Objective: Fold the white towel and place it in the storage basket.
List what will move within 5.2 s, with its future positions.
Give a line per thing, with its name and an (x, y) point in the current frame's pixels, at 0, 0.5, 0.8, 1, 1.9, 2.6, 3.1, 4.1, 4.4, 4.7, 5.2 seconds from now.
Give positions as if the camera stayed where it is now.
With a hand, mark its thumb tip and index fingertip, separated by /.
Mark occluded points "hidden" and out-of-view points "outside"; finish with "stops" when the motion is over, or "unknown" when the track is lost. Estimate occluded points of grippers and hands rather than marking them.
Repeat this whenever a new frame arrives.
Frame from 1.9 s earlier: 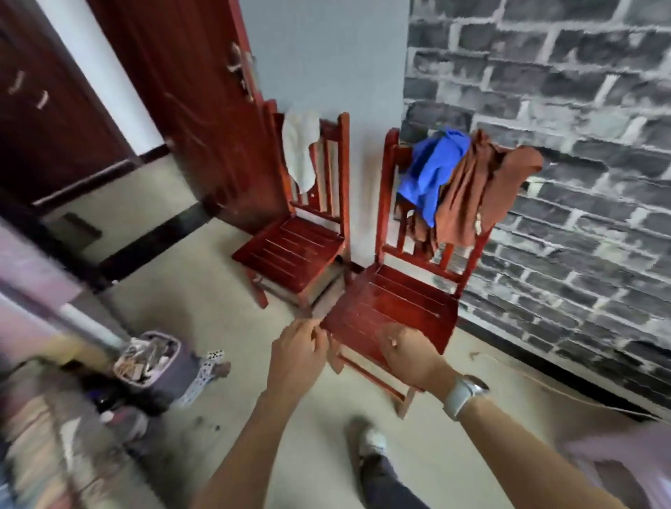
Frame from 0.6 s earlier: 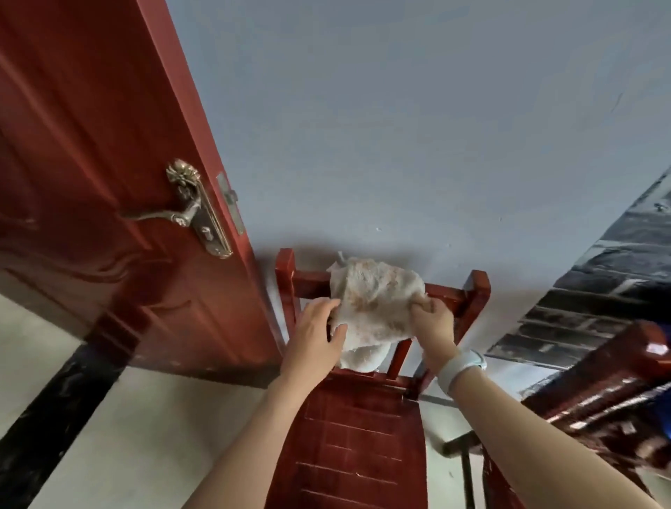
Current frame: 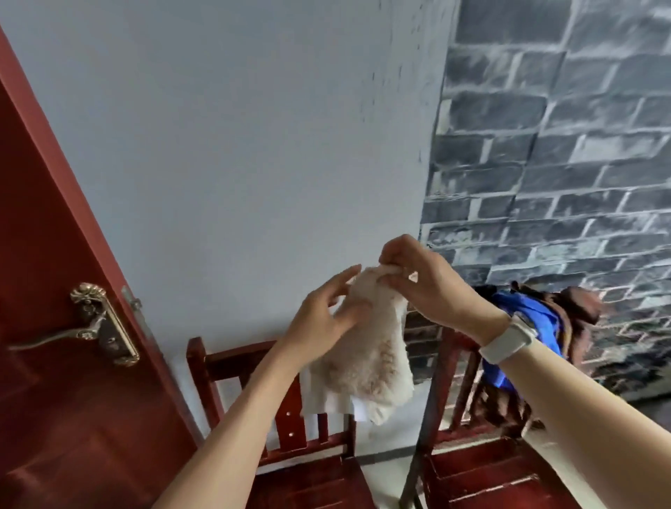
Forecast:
white towel with orange pattern: (365, 352) (425, 502) (411, 479) (397, 487) outside outside outside outside outside outside (284, 453)
left hand: (370, 301)/(370, 274) (391, 370)/(386, 383) (372, 400)/(368, 402) (343, 409)/(329, 395) (349, 452)/(358, 459) (255, 503)/(279, 466) outside (256, 482)/(269, 462) (248, 485)/(254, 479) (234, 489)/(224, 488) (217, 454)/(213, 454)
right hand: (381, 276)/(383, 263) (454, 438)/(451, 482) (423, 432)/(419, 440) (441, 420)/(441, 409) (394, 476)/(399, 505) (446, 456)/(441, 459) (465, 462)/(451, 441) (457, 445)/(441, 448) (432, 490)/(430, 473) (435, 449)/(431, 449) (399, 430)/(393, 424)

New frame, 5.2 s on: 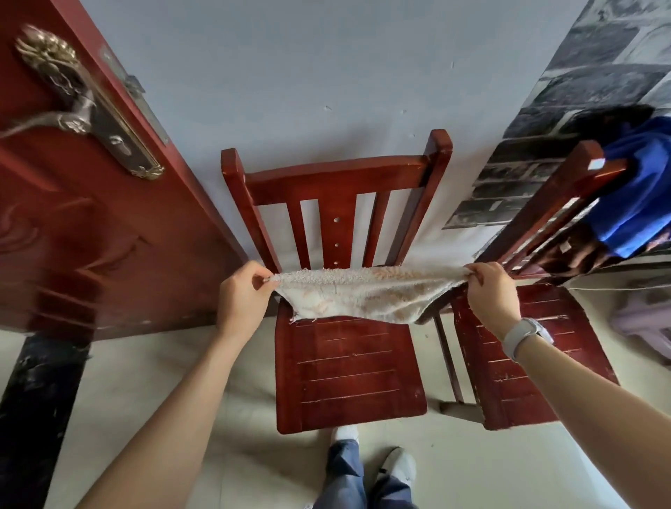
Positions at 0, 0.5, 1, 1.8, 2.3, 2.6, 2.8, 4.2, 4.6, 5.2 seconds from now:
white towel with orange pattern: (362, 294) (346, 345) (349, 360) (350, 365) (350, 365) (351, 367) (351, 366) (352, 373) (352, 377) (364, 316)
left hand: (274, 280)/(269, 280) (276, 398)/(274, 397) (296, 399)/(299, 400) (306, 318)/(306, 314) (306, 324)/(310, 311) (302, 321)/(315, 316) (311, 330)/(309, 330) (309, 337)/(308, 334) (297, 349)/(295, 345) (273, 311)/(277, 305)
right hand: (475, 276)/(465, 269) (424, 393)/(418, 389) (418, 404)/(410, 405) (383, 315)/(387, 311) (379, 348)/(375, 349) (382, 355)/(377, 356) (397, 322)/(394, 325) (406, 326)/(405, 326) (418, 333)/(417, 332) (470, 311)/(464, 309)

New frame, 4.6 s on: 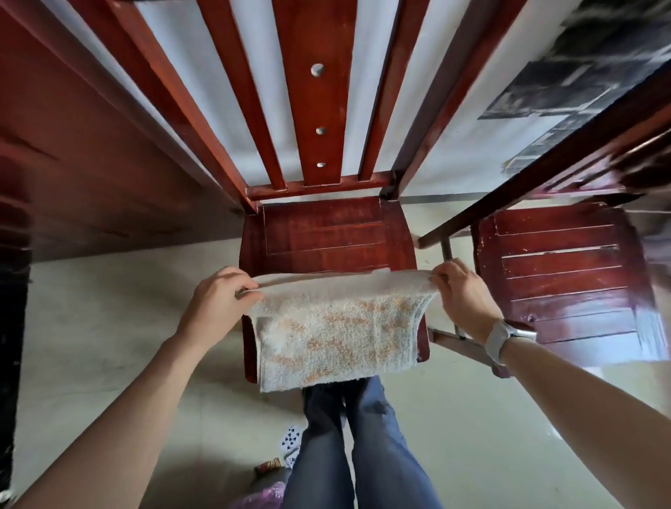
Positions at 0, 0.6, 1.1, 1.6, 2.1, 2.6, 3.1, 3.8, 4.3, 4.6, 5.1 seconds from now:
white towel with orange pattern: (340, 330) (364, 260) (381, 240) (395, 162) (377, 233) (374, 199) (321, 152) (333, 308) (336, 311) (339, 295) (339, 286)
left hand: (260, 291)/(258, 286) (176, 250)/(184, 236) outside unknown
right hand: (436, 271)/(434, 269) (573, 253)/(563, 249) outside unknown

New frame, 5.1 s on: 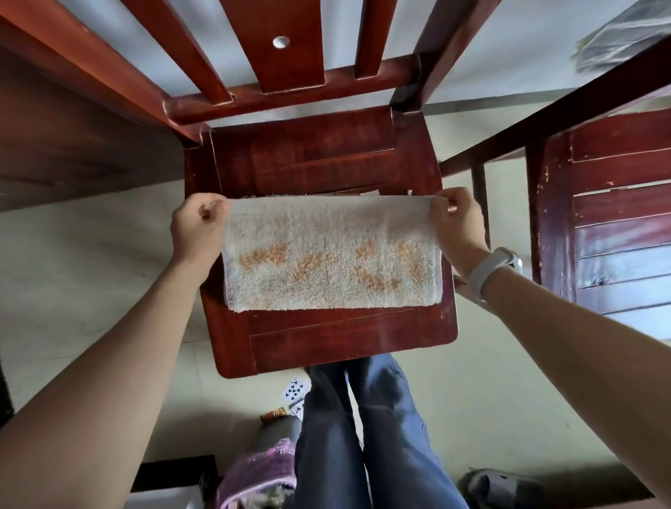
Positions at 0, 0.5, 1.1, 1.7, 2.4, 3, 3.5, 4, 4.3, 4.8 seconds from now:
white towel with orange pattern: (332, 252) (331, 247) (327, 247) (330, 246) (331, 249) (280, 249) (269, 254) (264, 254) (263, 255) (269, 247)
left hand: (221, 202)/(229, 199) (222, 189)/(221, 191) (281, 242)/(274, 207) (286, 242)/(272, 205) (337, 273)/(323, 231) (224, 268)/(251, 261) (250, 281)/(250, 270) (232, 287)/(232, 289) (221, 279)/(224, 289) (223, 282)/(228, 294)
right hand: (441, 197)/(436, 194) (439, 190)/(434, 191) (363, 241)/(360, 206) (404, 227)/(404, 195) (425, 243)/(428, 245) (275, 242)/(268, 237) (254, 203)/(252, 181) (229, 198)/(236, 198) (206, 196)/(218, 193) (256, 261)/(245, 232)

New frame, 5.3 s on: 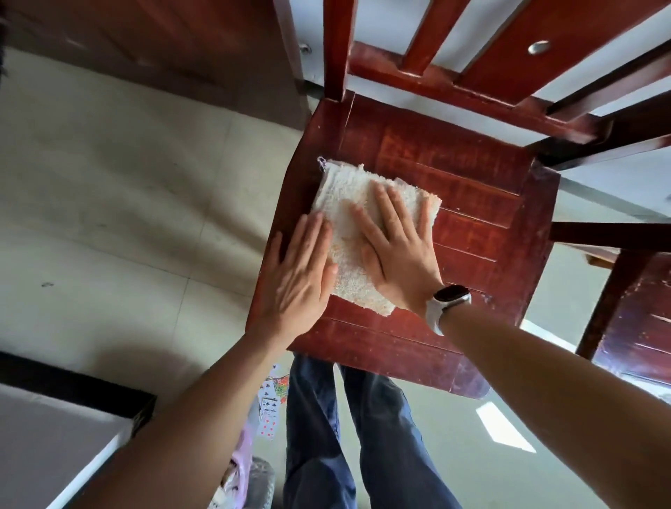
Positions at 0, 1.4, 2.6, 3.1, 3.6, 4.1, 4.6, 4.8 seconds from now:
white towel with orange pattern: (369, 235) (407, 238) outside outside outside outside outside outside
left hand: (332, 262)/(323, 221) (368, 199)/(352, 180) outside unknown
right hand: (363, 235)/(358, 201) (457, 250)/(448, 266) outside outside outside outside outside outside

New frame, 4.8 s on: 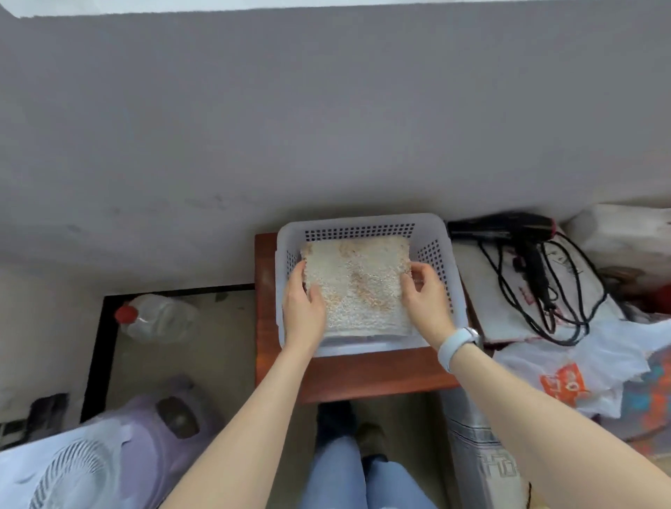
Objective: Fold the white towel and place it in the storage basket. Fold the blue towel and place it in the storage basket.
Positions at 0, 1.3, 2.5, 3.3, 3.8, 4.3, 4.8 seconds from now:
left hand: (313, 281)/(302, 257) (341, 269)/(330, 244) unknown
right hand: (402, 270)/(401, 264) (358, 277)/(353, 251) unknown

